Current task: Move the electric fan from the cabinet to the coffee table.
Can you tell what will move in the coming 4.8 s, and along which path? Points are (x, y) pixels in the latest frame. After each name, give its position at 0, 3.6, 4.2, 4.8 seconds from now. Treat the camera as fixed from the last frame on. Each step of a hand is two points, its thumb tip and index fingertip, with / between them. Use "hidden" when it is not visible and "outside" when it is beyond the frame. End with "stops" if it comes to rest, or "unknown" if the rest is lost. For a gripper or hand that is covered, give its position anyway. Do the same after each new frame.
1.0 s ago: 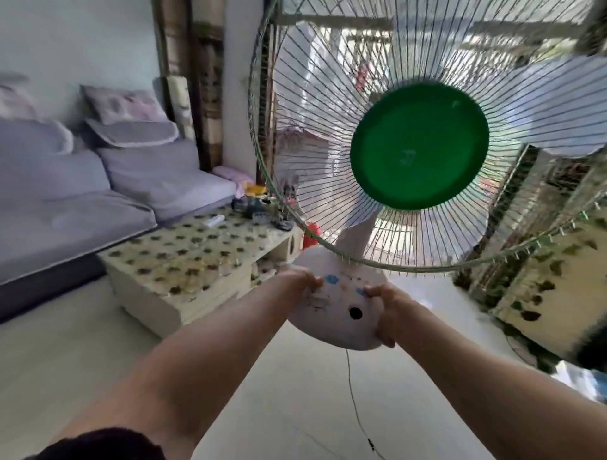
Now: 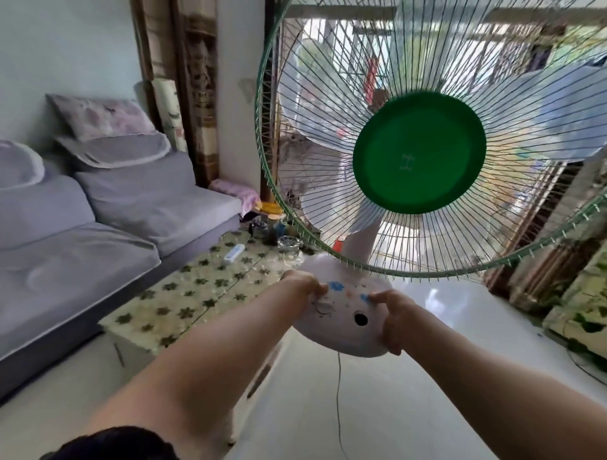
white electric fan with green-rimmed grille: (410, 166) (240, 284) (247, 281) (247, 294)
black and white power cord with plug: (339, 417) (266, 408) stops
left hand: (333, 292)/(315, 291) (207, 327)/(208, 321) (207, 326)/(210, 320) (203, 324)/(203, 316)
right hand: (362, 301)/(364, 311) (219, 340)/(213, 337) (223, 337)/(229, 364) (216, 342)/(226, 357)

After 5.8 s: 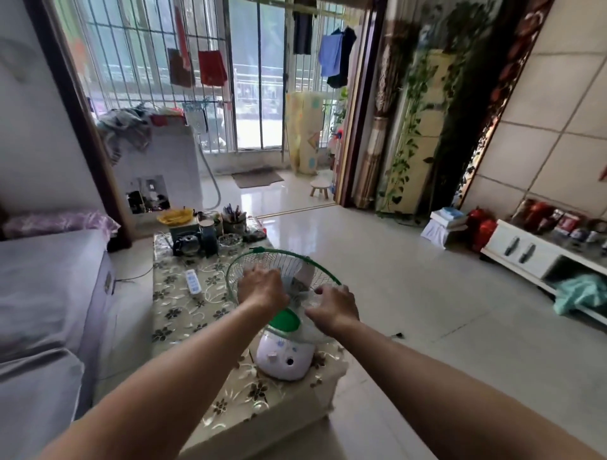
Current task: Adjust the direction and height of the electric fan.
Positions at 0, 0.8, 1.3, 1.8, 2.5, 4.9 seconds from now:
white electric fan with green-rimmed grille: (287, 315) (328, 327) (355, 304) (334, 281) (331, 270) (293, 292)
left hand: (285, 297)/(275, 275) (347, 270)/(329, 252) (367, 242)/(346, 231) (338, 222)/(318, 209) (321, 246)/(297, 239) (301, 273)/(287, 259)
right hand: (307, 310)/(318, 294) (367, 278)/(367, 248) (381, 246)/(376, 221) (349, 214)/(341, 196) (325, 230)/(309, 218) (308, 287)/(316, 288)

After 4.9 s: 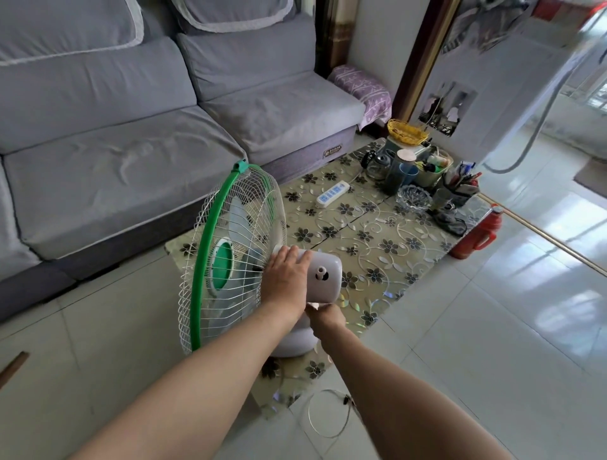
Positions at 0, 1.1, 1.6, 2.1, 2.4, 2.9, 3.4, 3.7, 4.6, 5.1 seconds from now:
white electric fan with green-rimmed grille: (261, 275) (309, 294) (316, 280) (338, 269) (310, 273) (269, 279) (260, 273) (264, 268) (315, 179) (314, 179)
left hand: (296, 275)/(307, 241) (369, 278)/(302, 273) (343, 264)/(286, 283) (387, 285)/(359, 315) (358, 286)/(335, 312) (316, 292)/(293, 308) (308, 291)/(289, 309) (308, 293)/(289, 309) (340, 232)/(323, 230) (336, 234)/(319, 232)
right hand: (305, 304)/(308, 317) (391, 270)/(383, 241) (376, 240)/(357, 215) (391, 277)/(367, 261) (362, 283)/(343, 268) (312, 301)/(296, 280) (300, 304)/(300, 286) (304, 305)/(303, 285) (329, 233)/(336, 216) (324, 231)/(330, 216)

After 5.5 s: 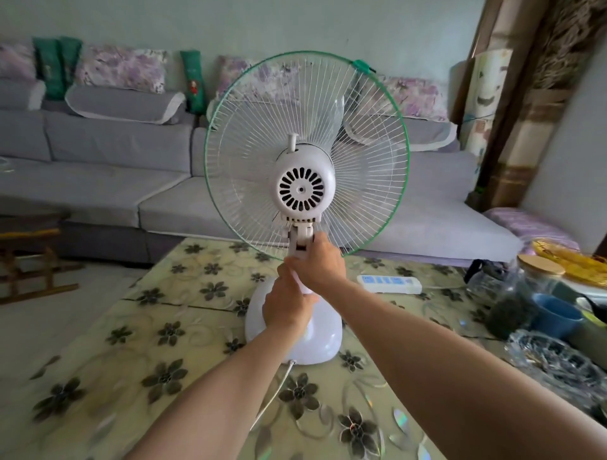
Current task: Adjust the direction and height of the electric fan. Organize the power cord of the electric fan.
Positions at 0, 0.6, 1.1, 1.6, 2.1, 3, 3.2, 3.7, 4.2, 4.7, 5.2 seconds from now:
black and white power cord with plug: (272, 396) (272, 396) (290, 332) hidden hidden hidden hidden hidden hidden hidden hidden
left hand: (314, 290)/(290, 272) (298, 368)/(276, 360) (264, 377)/(265, 382) (271, 421)/(287, 432) (290, 353)/(292, 376) (225, 244)/(254, 252) outside (478, 7)/(461, 77) unknown
right hand: (288, 260)/(310, 248) (297, 286)/(309, 284) (309, 341)/(311, 330) outside unknown

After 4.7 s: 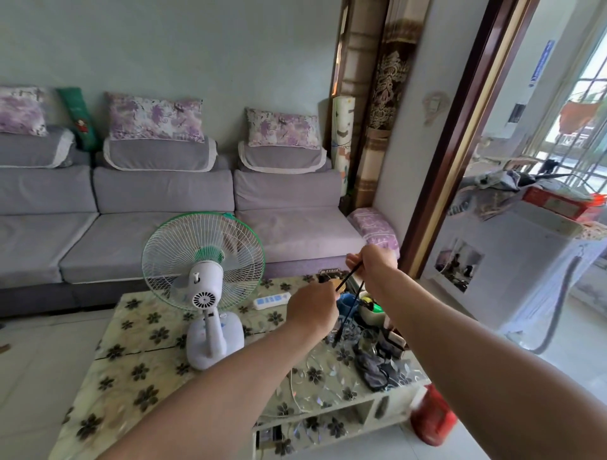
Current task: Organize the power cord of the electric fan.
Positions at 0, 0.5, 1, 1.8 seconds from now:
black and white power cord with plug: (346, 279) (312, 348) (308, 317) (313, 276)
left hand: (329, 292)/(326, 300) (338, 270)/(333, 268) (321, 264)/(319, 264) (295, 261)/(287, 257)
right hand: (365, 260)/(362, 252) (346, 237)/(339, 234) (328, 229)/(322, 231) (304, 235)/(303, 233)

